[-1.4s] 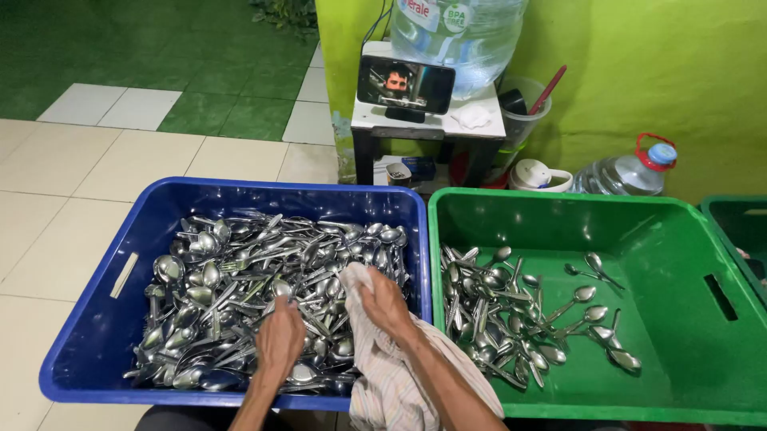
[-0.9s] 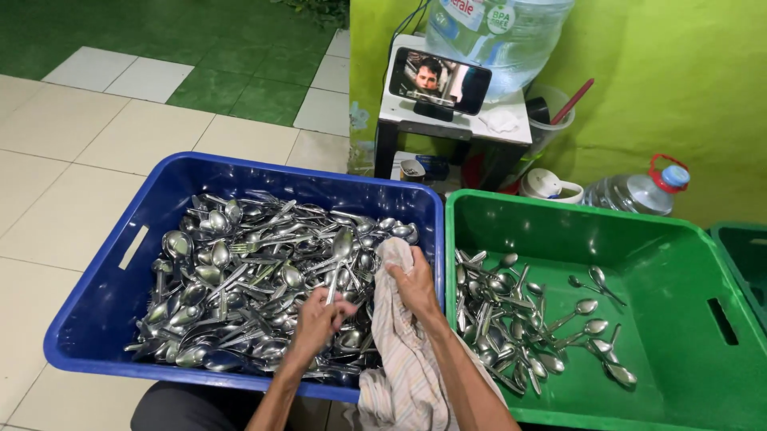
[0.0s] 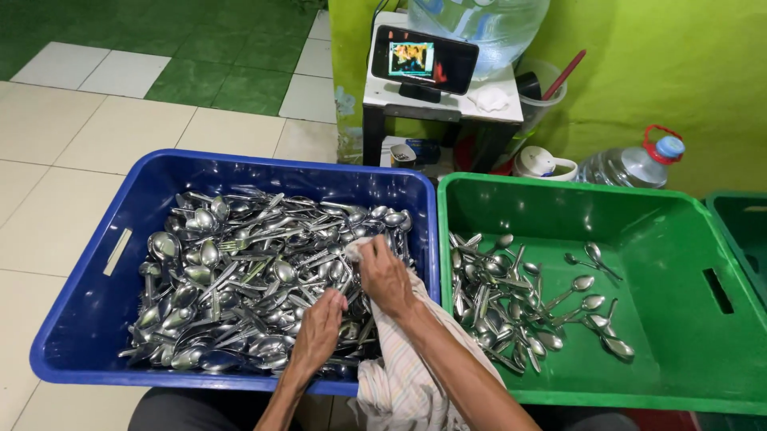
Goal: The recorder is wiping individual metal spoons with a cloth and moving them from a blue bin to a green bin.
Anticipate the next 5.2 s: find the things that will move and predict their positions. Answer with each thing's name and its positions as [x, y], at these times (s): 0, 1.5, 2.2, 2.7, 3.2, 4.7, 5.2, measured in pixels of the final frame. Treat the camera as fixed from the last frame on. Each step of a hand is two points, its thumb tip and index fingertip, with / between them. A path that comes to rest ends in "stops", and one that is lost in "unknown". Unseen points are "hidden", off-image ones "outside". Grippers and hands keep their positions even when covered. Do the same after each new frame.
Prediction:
metal spoon: [348, 275] [353, 277] [340, 280] [355, 278] [358, 271] [372, 249] [391, 243]
left hand: [337, 298]/[344, 311] [341, 296]/[344, 313] [330, 289]/[336, 306] [336, 298]/[342, 308] [337, 296]/[340, 301] [364, 283]/[369, 293] [378, 305]/[378, 325]
right hand: [364, 252]/[362, 256] [374, 246]/[373, 253] [354, 268]/[343, 255] [370, 247]/[366, 240] [387, 238]/[376, 240] [374, 264]/[368, 267] [391, 249]/[378, 249]

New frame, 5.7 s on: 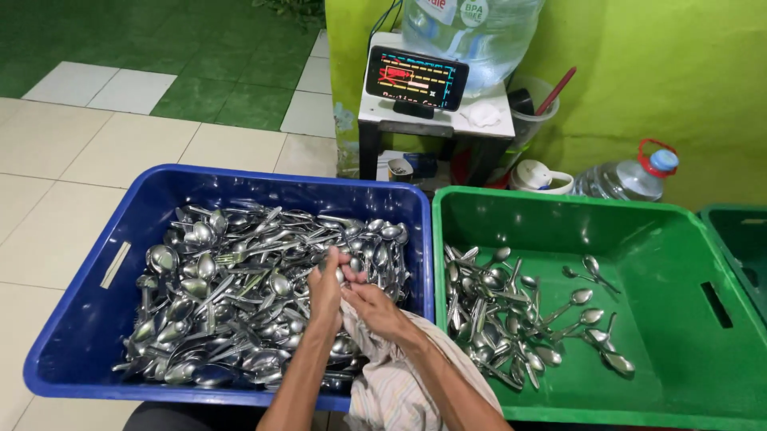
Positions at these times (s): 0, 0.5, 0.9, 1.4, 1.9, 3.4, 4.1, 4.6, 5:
striped white cloth: [401, 381] [399, 384] [402, 382] [397, 373] [402, 375] [401, 373] [403, 382] [421, 362] [422, 365]
metal spoon: [340, 275] [321, 282] [324, 268] [300, 253] [352, 281] [379, 257] [317, 285] [313, 295] [302, 306]
left hand: [331, 246]/[349, 259] [289, 233]/[306, 244] [302, 233]/[326, 239] [306, 259]/[321, 255] [343, 301]/[356, 329] [375, 314]/[381, 342] [291, 265]/[299, 253] [309, 273]/[310, 259] [285, 247]/[297, 249]
right hand: [349, 296]/[346, 313] [341, 300]/[340, 322] [343, 301]/[330, 307] [368, 273]/[357, 272] [369, 258]/[365, 258] [375, 254]/[379, 276] [335, 306]/[338, 315] [343, 317]/[336, 316] [336, 322]/[336, 331]

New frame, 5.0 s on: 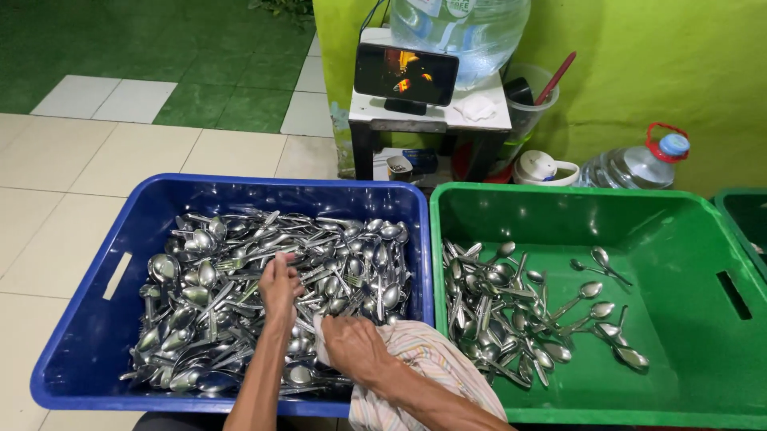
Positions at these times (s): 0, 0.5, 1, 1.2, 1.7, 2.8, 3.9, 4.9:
striped white cloth: [422, 369] [405, 387] [404, 382] [408, 386] [404, 386] [407, 381] [401, 395] [405, 395]
metal spoon: [300, 314] [328, 329] [333, 324] [340, 340] [349, 330] [342, 306] [324, 293] [296, 283]
left hand: [281, 255]/[293, 257] [317, 265]/[353, 270] [322, 278]/[349, 268] [311, 275]/[356, 267] [323, 273]/[329, 256] [312, 272]/[315, 255] [287, 250]/[325, 260] [248, 254]/[275, 256]
right hand: [334, 329]/[334, 337] [333, 312]/[328, 310] [335, 301]/[335, 300] [335, 303]/[330, 303] [342, 298]/[344, 282] [343, 289]/[337, 293] [341, 337]/[346, 357] [353, 318]/[364, 335]

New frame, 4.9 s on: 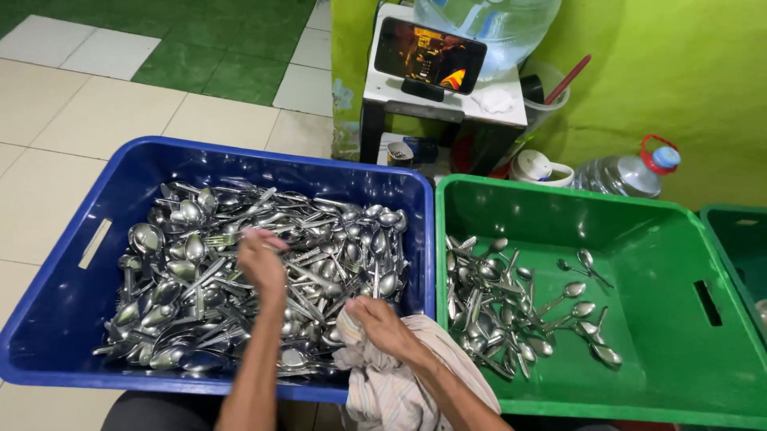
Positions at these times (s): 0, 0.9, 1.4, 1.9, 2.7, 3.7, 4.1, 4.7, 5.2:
striped white cloth: [398, 383] [401, 383] [572, 396] [681, 371] [408, 354] [407, 375] [407, 369] [401, 367] [404, 373]
metal spoon and fork bunch: hidden hidden hidden hidden [347, 255] [343, 289] [330, 288] [319, 290] [326, 284]
left hand: [245, 229]/[273, 234] [363, 285]/[350, 256] outside/[483, 395] outside/[584, 410] [369, 280]/[352, 269] [333, 294]/[339, 293] [314, 299]/[319, 300] [295, 276]/[305, 284] [315, 272]/[316, 285]
right hand: [350, 303]/[360, 321] [382, 300]/[370, 303] [616, 354]/[574, 372] outside [393, 246]/[391, 235] [359, 274]/[351, 252] [366, 265]/[359, 234] [362, 285]/[355, 274] [329, 300]/[336, 309]

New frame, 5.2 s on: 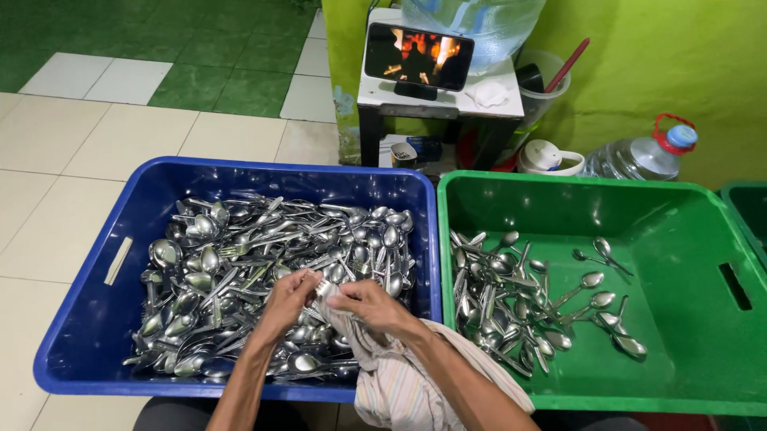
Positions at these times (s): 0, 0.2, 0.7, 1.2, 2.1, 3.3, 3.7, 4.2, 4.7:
striped white cloth: [405, 377] [404, 379] [405, 373] [406, 376] [409, 372] [409, 375] [408, 366] [419, 368] [422, 369]
metal spoon and fork bunch: [326, 291] [321, 285] [310, 273] [284, 231] [352, 288] [362, 280] [373, 281] [333, 287] [315, 294]
left hand: [315, 280]/[317, 293] [307, 265]/[313, 271] [284, 248]/[298, 261] [286, 253]/[304, 247] [341, 299]/[350, 311] [374, 291]/[379, 303] [356, 293]/[361, 292] [315, 265]/[327, 282] [289, 254]/[310, 269]
right hand: [328, 307]/[335, 316] [336, 300]/[344, 318] [347, 297]/[346, 313] [356, 299]/[347, 307] [368, 259]/[366, 255] [362, 267]/[362, 273] [387, 243]/[376, 238] [336, 303]/[345, 303] [332, 309]/[337, 319]

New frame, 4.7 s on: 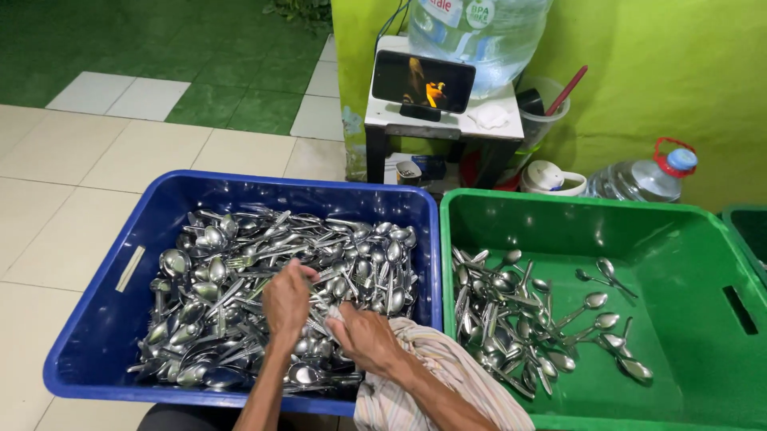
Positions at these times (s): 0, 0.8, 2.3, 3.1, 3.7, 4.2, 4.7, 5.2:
striped white cloth: [422, 381] [412, 378] [411, 386] [414, 381] [438, 390] [464, 405] [504, 295] [422, 363]
metal spoon and fork bunch: [318, 303] [348, 295] [328, 289] hidden hidden hidden hidden hidden
left hand: [293, 263]/[313, 279] [350, 304]/[360, 316] [314, 280]/[333, 283] [365, 285]/[355, 265] [387, 407]/[396, 373] [404, 423]/[408, 396] outside/[469, 402] [339, 324]/[342, 312]
right hand: [334, 318]/[339, 329] [354, 286]/[351, 283] [341, 309]/[343, 327] [377, 295]/[373, 281] [479, 418]/[443, 366] outside/[509, 389] [504, 267]/[475, 236] [385, 267]/[396, 255]

